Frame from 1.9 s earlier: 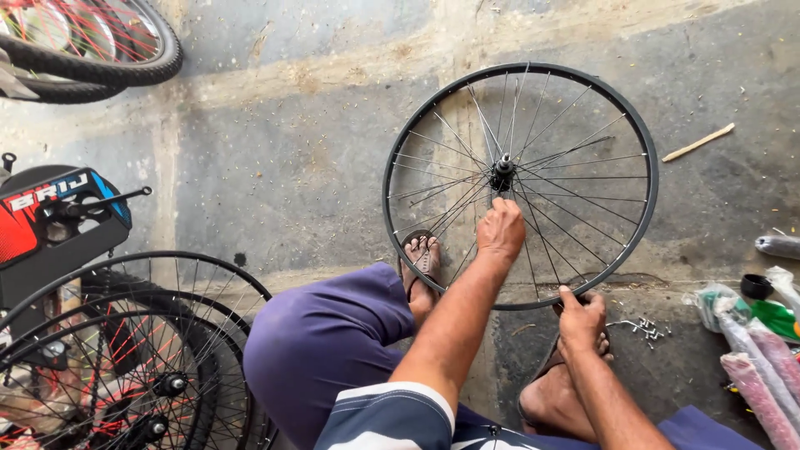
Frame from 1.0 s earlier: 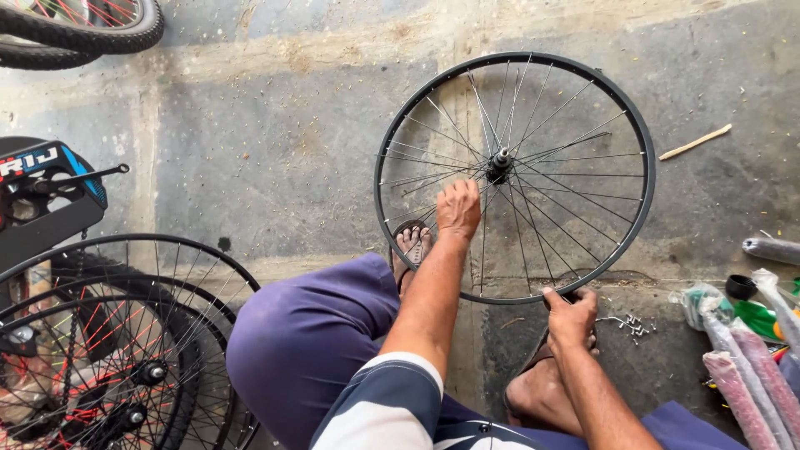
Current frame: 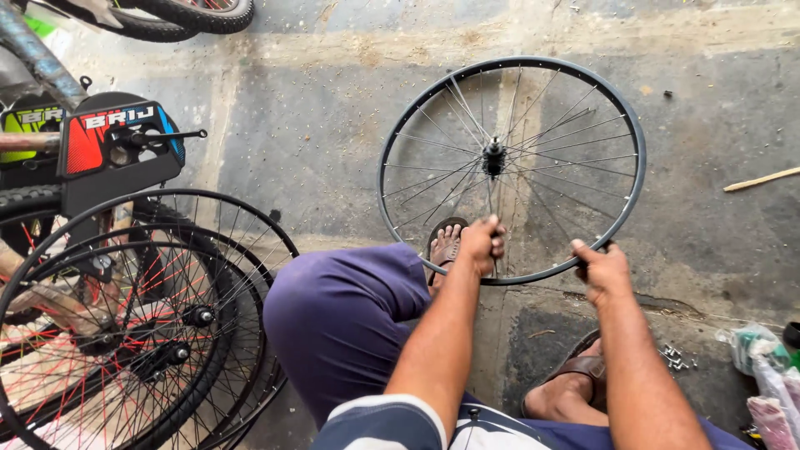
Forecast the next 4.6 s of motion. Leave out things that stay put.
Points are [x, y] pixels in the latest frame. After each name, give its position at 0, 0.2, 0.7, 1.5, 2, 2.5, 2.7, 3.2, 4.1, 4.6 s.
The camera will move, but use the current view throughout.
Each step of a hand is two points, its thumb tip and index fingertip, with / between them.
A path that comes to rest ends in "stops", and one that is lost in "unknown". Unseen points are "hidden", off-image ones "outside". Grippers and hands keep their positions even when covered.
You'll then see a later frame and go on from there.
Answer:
black spoked bicycle wheel: [495, 159] [510, 164] [507, 164] [512, 168] [529, 171] [535, 170] [535, 169] [533, 168] [529, 168] [519, 168]
left hand: [498, 207]/[502, 212] [491, 233]/[485, 229] [557, 268]/[542, 262] [569, 272]/[559, 274] [585, 275]/[572, 272] [592, 274]/[577, 272] [594, 274]/[579, 274] [592, 273]/[577, 273] [589, 272]/[573, 273] [579, 287]/[591, 276]
right hand: [574, 242]/[587, 240] [599, 242]/[615, 231] [597, 258]/[607, 247] [664, 361]/[671, 359] [608, 313]/[615, 307] [600, 310]/[621, 309] [601, 308]/[620, 306] [596, 306]/[613, 305] [592, 306]/[599, 297] [573, 283]/[580, 275]

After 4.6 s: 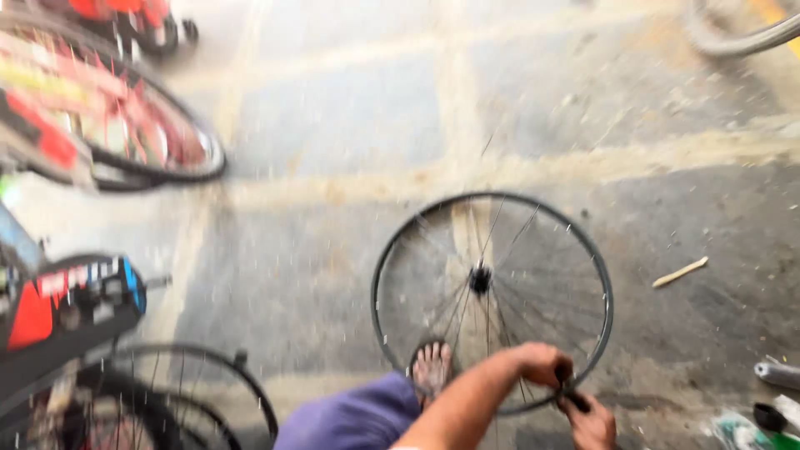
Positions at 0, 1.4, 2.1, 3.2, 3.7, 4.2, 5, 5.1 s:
left hand: [563, 394]/[571, 380] [557, 386]/[556, 385] [560, 390]/[556, 386] [539, 393]/[534, 391] [537, 392]/[528, 394] [547, 406]/[550, 400] [552, 413]/[554, 407] [544, 416]/[547, 410]
right hand: [557, 391]/[560, 380] [557, 398]/[562, 391] [557, 398]/[564, 394] [544, 415]/[546, 403] outside/[776, 409] outside outside/[694, 449] outside

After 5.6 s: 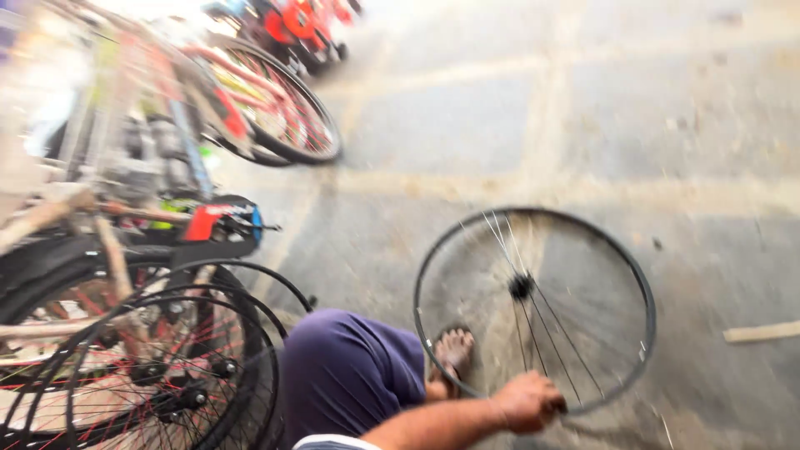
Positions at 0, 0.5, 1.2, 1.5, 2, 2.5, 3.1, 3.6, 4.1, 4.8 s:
left hand: [554, 415]/[559, 412] [579, 416]/[584, 408] outside [612, 442]/outside [606, 445]/outside outside outside [588, 422]/[585, 446] [652, 415]/outside [638, 399]/[656, 418]
right hand: [632, 444]/[642, 411] [631, 424]/[654, 409] outside outside outside outside outside outside outside [669, 407]/[645, 394]

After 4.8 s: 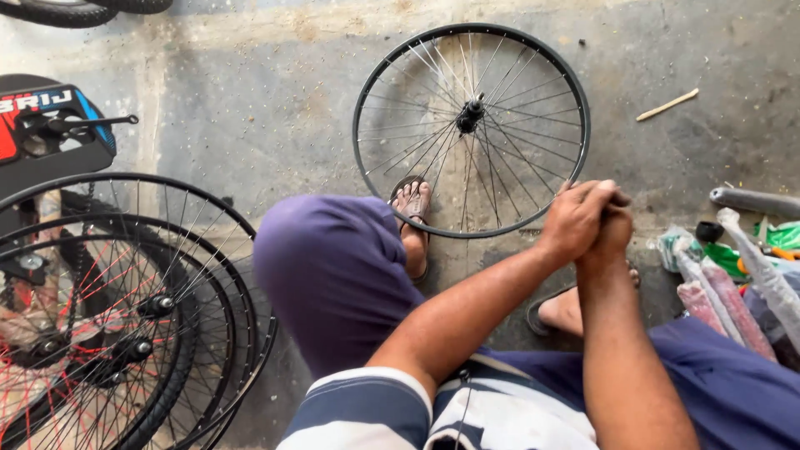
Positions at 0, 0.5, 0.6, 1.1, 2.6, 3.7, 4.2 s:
black spoked bicycle wheel: [470, 117] [468, 121] [466, 121] [475, 123] [502, 118] stops
left hand: [600, 186]/[611, 197] [493, 212]/[478, 211] [486, 208]/[474, 209] [508, 225]/[495, 211] [570, 220]/[560, 211] [571, 220]/[562, 214] [572, 208]/[561, 204]
right hand: [608, 188]/[590, 184] [525, 261]/[522, 256] [515, 259]/[510, 254] [534, 246]/[527, 244] [582, 248]/[585, 241] [580, 249]/[588, 243] [577, 242]/[590, 238]

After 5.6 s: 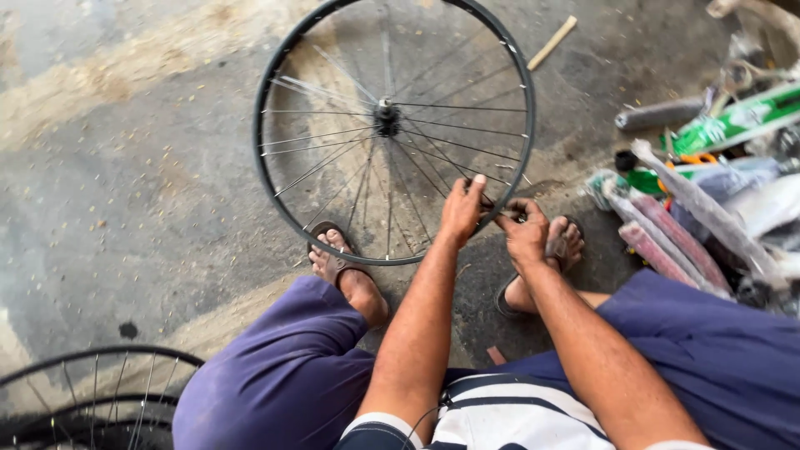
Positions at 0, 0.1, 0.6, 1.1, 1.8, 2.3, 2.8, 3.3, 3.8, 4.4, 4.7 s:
black spoked bicycle wheel: [388, 120] [389, 119] [394, 118] [402, 115] [406, 112] [404, 113] [402, 114] [399, 122] stops
left hand: [480, 177]/[478, 184] [482, 177]/[481, 183] [487, 175]/[482, 182] [488, 167]/[477, 171] [493, 165]/[482, 169] [493, 165]/[481, 169] [492, 166]/[479, 170] [396, 160]/[386, 148] [398, 162]/[394, 157] [391, 156]/[390, 151] [405, 154]/[395, 146]
right hand: [496, 214]/[506, 206] [499, 214]/[508, 206] [503, 214]/[514, 202] [516, 211]/[525, 199] [523, 209]/[532, 197] [519, 210]/[528, 199] [532, 198]/[533, 201] [502, 196]/[507, 206] stops

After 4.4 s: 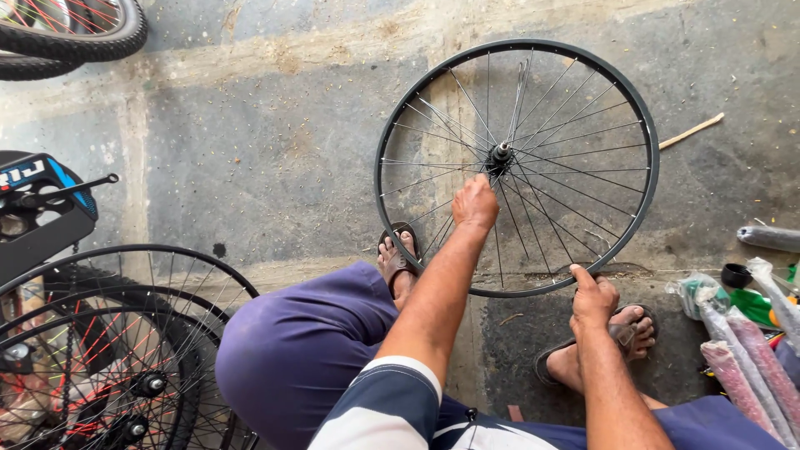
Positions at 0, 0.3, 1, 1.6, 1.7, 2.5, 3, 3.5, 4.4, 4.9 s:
black spoked bicycle wheel: [499, 160] [501, 160] [501, 161] [500, 160] [500, 160] [503, 157] [500, 156] [500, 155] [531, 158] [531, 158]
left hand: [484, 187]/[484, 182] [498, 190]/[492, 179] [486, 191]/[484, 189] [503, 193]/[497, 189] [511, 192]/[504, 187] [465, 210]/[466, 193] [478, 221]/[474, 215] [528, 247]/[517, 239] [600, 273]/[582, 266] [601, 273]/[583, 266]
right hand: [576, 266]/[578, 273] [579, 267]/[578, 275] [578, 270]/[579, 278] [578, 268]/[580, 277] [578, 267]/[580, 277] [585, 253]/[588, 259] [577, 251]/[582, 258] [578, 253]/[583, 266] [625, 302]/[621, 297] [627, 300]/[623, 298]

